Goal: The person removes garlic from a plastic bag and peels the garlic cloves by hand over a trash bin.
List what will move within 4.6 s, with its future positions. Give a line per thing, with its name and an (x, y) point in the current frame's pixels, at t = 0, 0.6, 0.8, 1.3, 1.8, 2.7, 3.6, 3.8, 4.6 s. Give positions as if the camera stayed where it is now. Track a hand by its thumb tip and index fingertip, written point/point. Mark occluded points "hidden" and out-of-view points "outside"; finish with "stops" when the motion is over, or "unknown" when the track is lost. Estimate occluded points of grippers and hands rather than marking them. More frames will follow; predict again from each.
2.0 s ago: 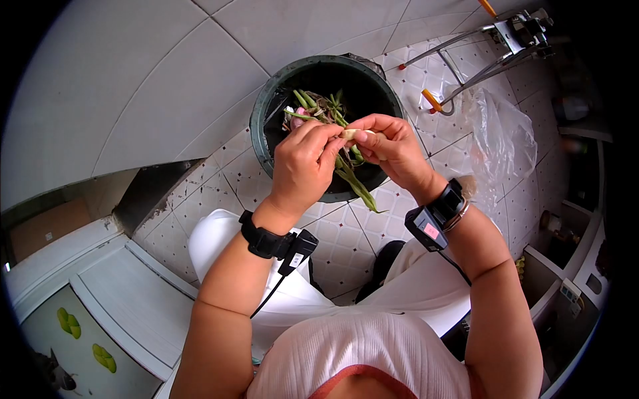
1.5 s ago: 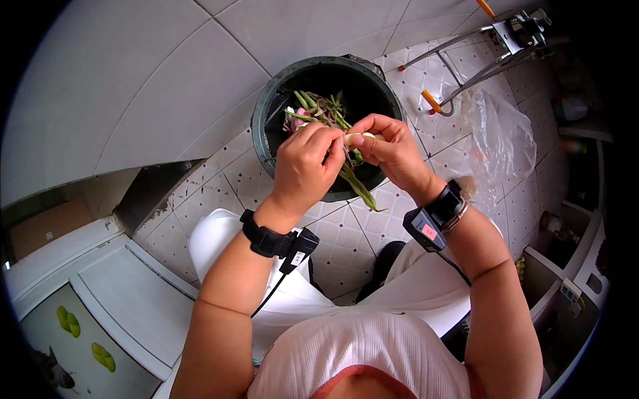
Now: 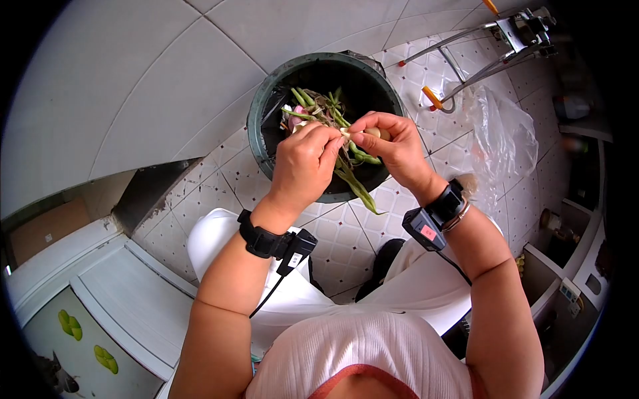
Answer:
right hand: (355, 137)/(353, 131) (354, 138)/(351, 134) (353, 141)/(351, 135) (360, 128)/(350, 127) (354, 139)/(348, 133) (358, 131)/(349, 133) (359, 124)/(352, 127) (356, 129)/(352, 131) (352, 129)/(350, 137)

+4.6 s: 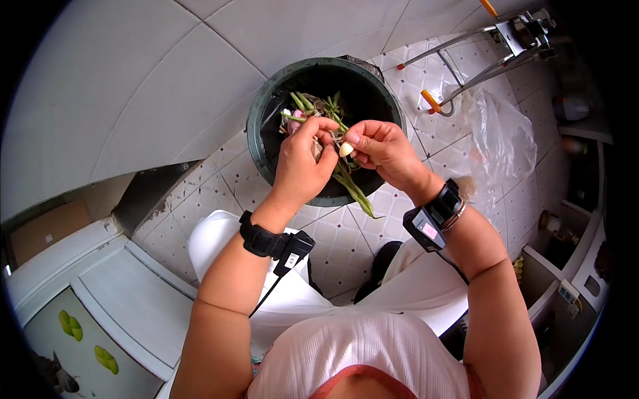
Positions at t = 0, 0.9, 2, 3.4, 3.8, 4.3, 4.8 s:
small garlic clove: hidden (331, 139) (329, 143) (339, 136) stops
partial garlic bulb: (316, 149) (319, 144) (312, 136) hidden hidden hidden (308, 148)
left hand: (334, 137)/(332, 136) (332, 146)/(330, 125) (314, 128)/(319, 120) (329, 142)/(331, 146) stops
right hand: (350, 134)/(348, 142) (335, 139)/(338, 141) (339, 133)/(334, 136) (343, 136)/(339, 129) (344, 135)/(339, 134) (358, 125)/(349, 124) (350, 129)/(340, 129)

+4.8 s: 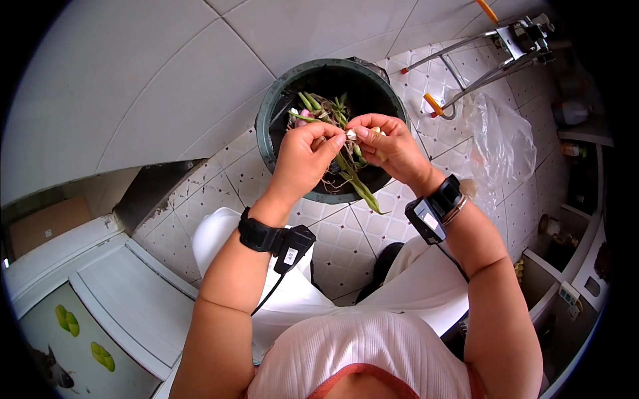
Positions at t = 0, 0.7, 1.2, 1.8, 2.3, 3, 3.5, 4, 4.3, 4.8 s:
small garlic clove: (350, 135) (351, 142) (356, 142) (342, 138) (346, 124) (341, 146) (335, 120) (344, 138) (345, 147) (360, 133)
partial garlic bulb: (318, 144) (323, 155) hidden hidden hidden hidden hidden hidden hidden hidden
handful of peeled garlic cloves: (377, 132) (374, 132) (368, 131) (367, 139) (364, 123) (374, 142) (358, 119) (358, 132) hidden hidden
left hand: (343, 138)/(343, 142) (336, 144)/(332, 142) (345, 138)/(342, 146) (335, 131)/(333, 138) (332, 133)/(337, 142) (333, 156)/(344, 163) (321, 146)/(328, 151) (335, 141)/(343, 152) (343, 148)/(351, 159) (336, 147)/(339, 156)
right hand: (359, 127)/(349, 127) (357, 133)/(347, 130) (363, 133)/(351, 124) (343, 146)/(341, 131) (351, 126)/(343, 116) (349, 146)/(349, 144) (342, 119)/(336, 119) (352, 133)/(342, 134) (351, 143)/(344, 145) (364, 134)/(358, 134)

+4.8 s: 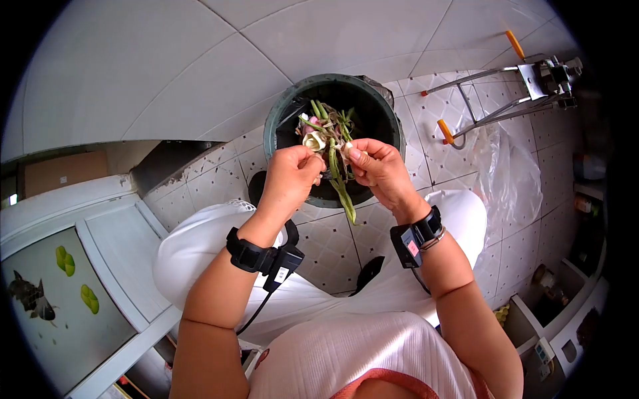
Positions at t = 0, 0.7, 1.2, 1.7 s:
left hand: (323, 158)/(324, 166) (334, 157)/(336, 169) (336, 163)/(338, 169) (340, 161)/(339, 162)

